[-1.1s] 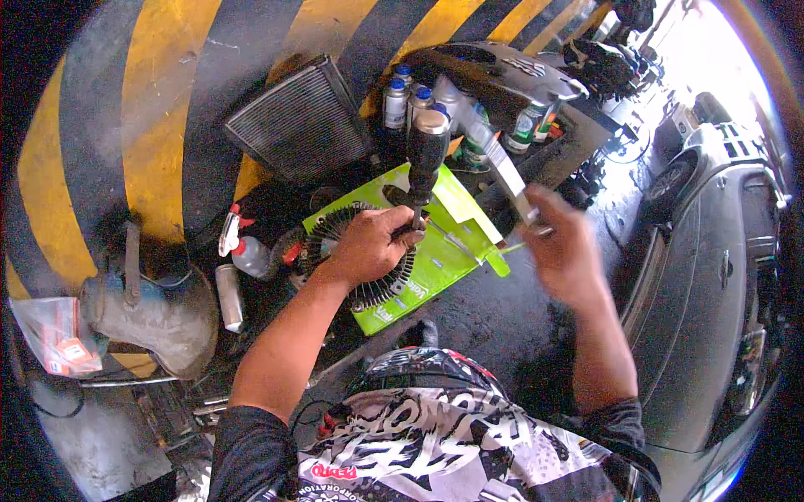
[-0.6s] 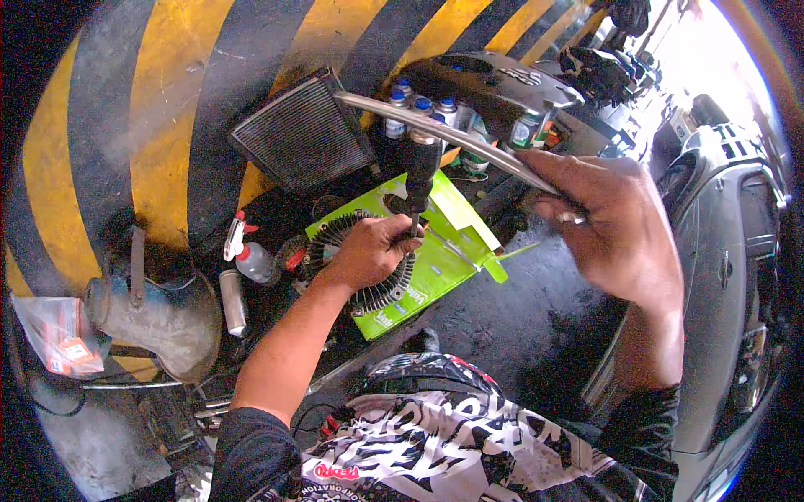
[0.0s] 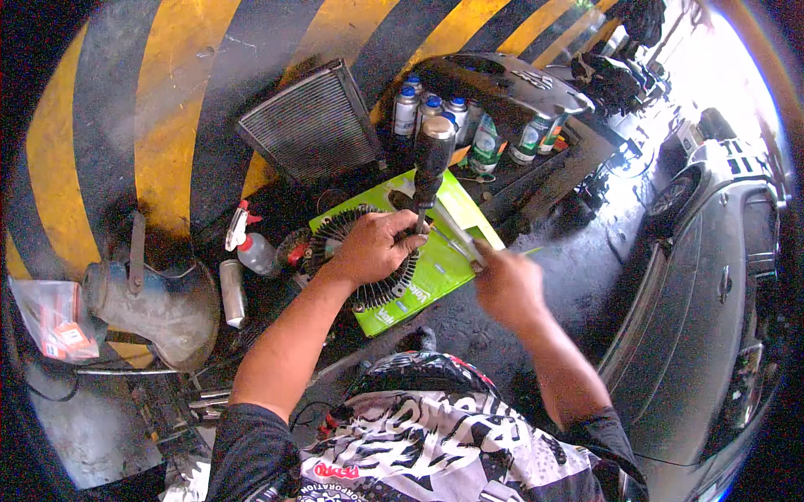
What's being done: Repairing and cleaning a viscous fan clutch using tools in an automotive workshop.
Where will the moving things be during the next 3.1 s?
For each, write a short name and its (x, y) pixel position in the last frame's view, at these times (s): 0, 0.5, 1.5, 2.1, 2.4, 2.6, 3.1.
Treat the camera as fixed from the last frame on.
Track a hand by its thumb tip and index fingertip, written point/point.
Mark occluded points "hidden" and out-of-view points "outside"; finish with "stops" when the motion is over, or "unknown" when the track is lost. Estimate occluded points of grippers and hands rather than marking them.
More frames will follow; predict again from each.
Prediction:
long silver wrench: (457, 236) (442, 251) (436, 242) (434, 241) (447, 265) (448, 262) (448, 270)
left hand: (425, 238)/(424, 229) (422, 238)/(420, 230) (378, 217)/(365, 192) (385, 222)/(355, 208) (382, 220)/(352, 210) (380, 220)/(349, 211) (377, 201)/(341, 212)
right hand: (485, 267)/(481, 243) (452, 272)/(441, 250) (438, 261)/(431, 241) (436, 259)/(441, 253) (436, 255)/(439, 245) (437, 252)/(438, 239) (438, 246)/(437, 235)

